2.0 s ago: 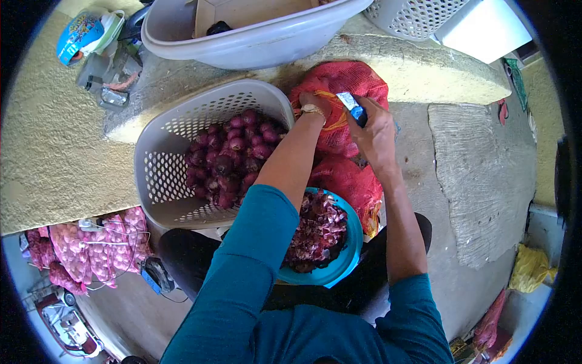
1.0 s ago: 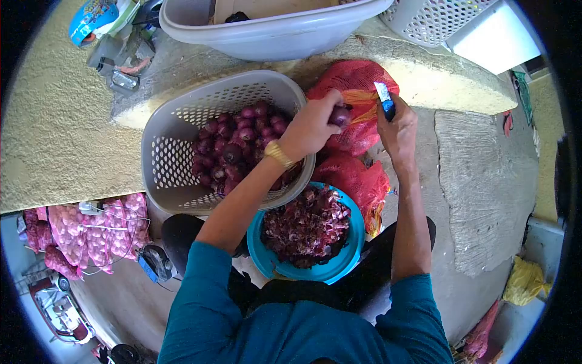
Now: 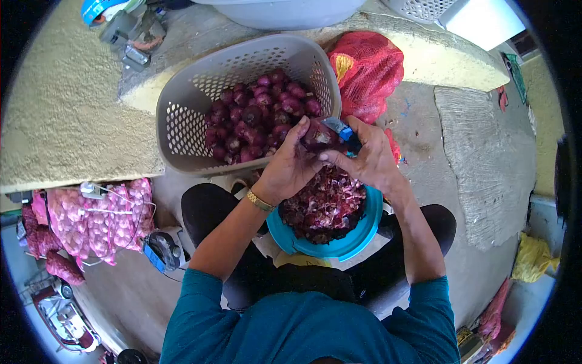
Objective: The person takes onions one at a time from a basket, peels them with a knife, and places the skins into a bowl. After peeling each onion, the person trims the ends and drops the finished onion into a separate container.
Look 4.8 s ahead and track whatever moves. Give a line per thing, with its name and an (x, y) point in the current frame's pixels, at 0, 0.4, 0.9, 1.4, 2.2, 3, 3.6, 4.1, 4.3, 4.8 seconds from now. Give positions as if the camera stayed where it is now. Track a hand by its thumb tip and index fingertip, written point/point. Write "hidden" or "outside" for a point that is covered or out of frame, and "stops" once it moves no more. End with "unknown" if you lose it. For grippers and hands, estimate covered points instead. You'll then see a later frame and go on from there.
red onion: (318, 136) (318, 157) (319, 152) (318, 154) (322, 148) (328, 151) (324, 141) stops
blue-handled knife: (346, 133) (342, 157) (337, 158) (335, 160) (338, 158) (347, 155) (343, 149) stops
left hand: (297, 120)/(325, 120) (299, 133)/(333, 137) (301, 132)/(330, 136) (300, 133)/(327, 142) (305, 129)/(335, 137) (306, 127)/(334, 121) (305, 125)/(329, 113) (319, 122)/(349, 125) (304, 123)/(333, 112) (301, 120)/(335, 121)
right hand: (322, 157)/(334, 129) (317, 178)/(330, 144) (315, 168)/(332, 143) (316, 170)/(332, 153) (319, 163)/(337, 153) (326, 159)/(338, 148) (320, 156)/(343, 147) (326, 157)/(344, 148) (325, 149)/(336, 147) (324, 150)/(341, 143)

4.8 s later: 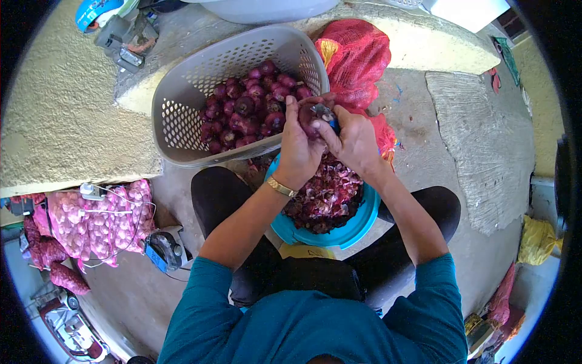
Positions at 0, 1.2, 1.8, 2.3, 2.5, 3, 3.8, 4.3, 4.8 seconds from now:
red onion: (315, 118) (300, 115) (304, 112) (314, 117) (307, 114) (303, 100) (314, 115) stops
blue-handled knife: (332, 123) (352, 117) (347, 107) (339, 121) (337, 139) (342, 152) (338, 114) (336, 110) (333, 117)
left hand: (288, 98)/(321, 96) (283, 97)/(309, 101) (278, 89)/(311, 91) (291, 92)/(318, 98) (286, 90)/(315, 99) (289, 92)/(304, 90) (292, 93)/(315, 97) (295, 97)/(321, 103) (296, 100)/(320, 104)
right hand: (312, 124)/(330, 119) (343, 117)/(348, 126) (332, 114)/(349, 108) (320, 126)/(338, 119) (320, 150)/(337, 138) (326, 166)/(341, 148) (313, 134)/(336, 110) (310, 131)/(336, 111) (311, 125)/(331, 110)

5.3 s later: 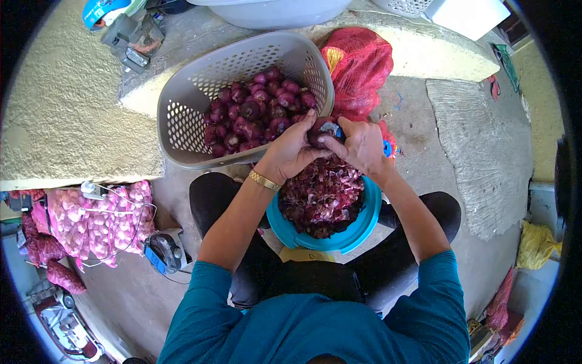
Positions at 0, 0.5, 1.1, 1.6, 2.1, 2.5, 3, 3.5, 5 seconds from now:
red onion: (322, 133) (318, 134) (313, 123) (314, 123) (309, 124) (303, 117) (300, 117) (280, 114) (281, 105)
blue-handled knife: (337, 132) (335, 131) (328, 124) (327, 121) (329, 123) (319, 125) (315, 120) (294, 114) (297, 109)
left hand: (311, 113)/(332, 120) (308, 106)/(325, 109) (293, 105)/(308, 99) (299, 105)/(321, 102) (295, 103)/(316, 96) (282, 98)/(305, 88) (278, 96)/(308, 90) (261, 94)/(286, 90) (263, 86)/(287, 82)
right hand: (319, 142)/(338, 129) (319, 137)/(336, 128) (310, 127)/(330, 118) (303, 139)/(326, 116) (309, 127)/(331, 122) (297, 129)/(319, 125) (294, 131)/(322, 121) (274, 123)/(296, 111) (278, 113)/(302, 113)

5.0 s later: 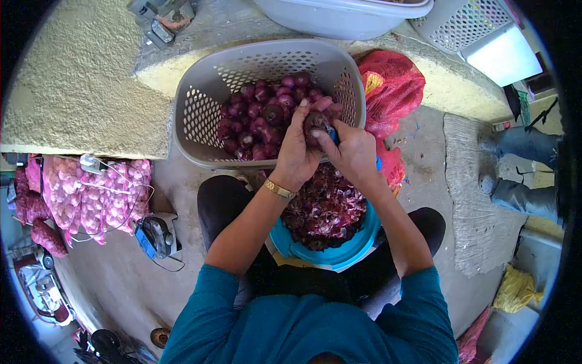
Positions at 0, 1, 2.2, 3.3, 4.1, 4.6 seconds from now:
red onion: (317, 126) (315, 128) (301, 129) (313, 129) stops
blue-handled knife: (332, 134) (366, 145) (336, 131) (347, 134) (353, 134) (358, 130)
left hand: (304, 102)/(328, 103) (302, 102)/(328, 105) (283, 106)/(305, 104) (296, 107)/(312, 116) (299, 108)/(311, 114) (306, 116)/(306, 106)
right hand: (313, 134)/(334, 137) (347, 156)/(363, 149) (328, 135)/(333, 132) (322, 135)/(325, 127) (325, 136)/(325, 121) (326, 130)/(327, 114)

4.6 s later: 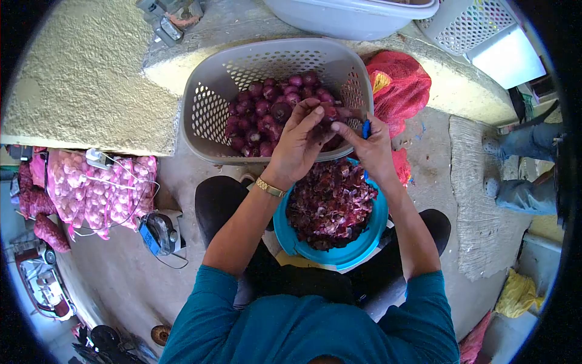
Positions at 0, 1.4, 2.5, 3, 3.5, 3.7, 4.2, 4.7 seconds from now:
blue-handled knife: (366, 127) (370, 132) (363, 153) (370, 167) (380, 142) (369, 159) (371, 164) (368, 141)
left hand: (315, 113)/(316, 102) (317, 112)/(325, 106) (317, 108)/(327, 109) (317, 104)/(330, 116) (315, 102)/(325, 107) (305, 101)/(321, 106) (321, 108)/(332, 112) (322, 112)/(331, 117)
right hand: (334, 126)/(335, 111) (342, 127)/(344, 120) (342, 149)/(343, 139) (353, 196)/(350, 175) (352, 141)/(354, 132) (349, 176)/(348, 153) (356, 180)/(356, 167) (343, 144)/(349, 141)

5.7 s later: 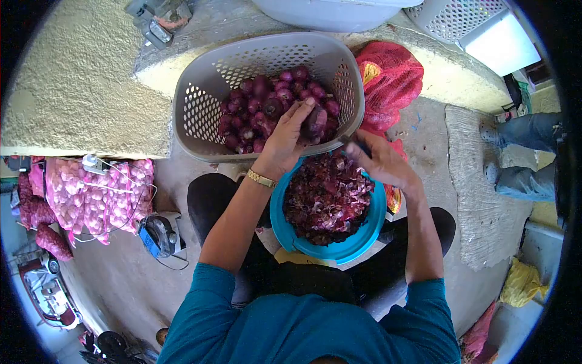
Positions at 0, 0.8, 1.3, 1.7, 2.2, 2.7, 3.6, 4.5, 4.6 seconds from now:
red onion: (314, 122) (321, 137) (321, 138) (320, 137) (319, 137) (320, 137) (320, 137) (320, 129) (316, 126)
blue-handled knife: (360, 147) (351, 135) (353, 140) (353, 137) (352, 139) (354, 134) (352, 140) (367, 154) (362, 163)
left hand: (306, 101)/(316, 105) (322, 114)/(331, 118) (324, 116)/(334, 125) (323, 113)/(333, 123) (321, 115)/(331, 125) (322, 114)/(332, 124) (321, 114)/(333, 123) (316, 111)/(325, 111) (311, 107)/(321, 108)
right hand: (344, 150)/(344, 140) (341, 139)/(348, 138) (333, 145)/(349, 141) (335, 144)/(352, 139) (334, 142)/(349, 140) (338, 147)/(356, 137) (336, 147)/(356, 144) (344, 169)/(347, 153) (347, 179)/(348, 163)

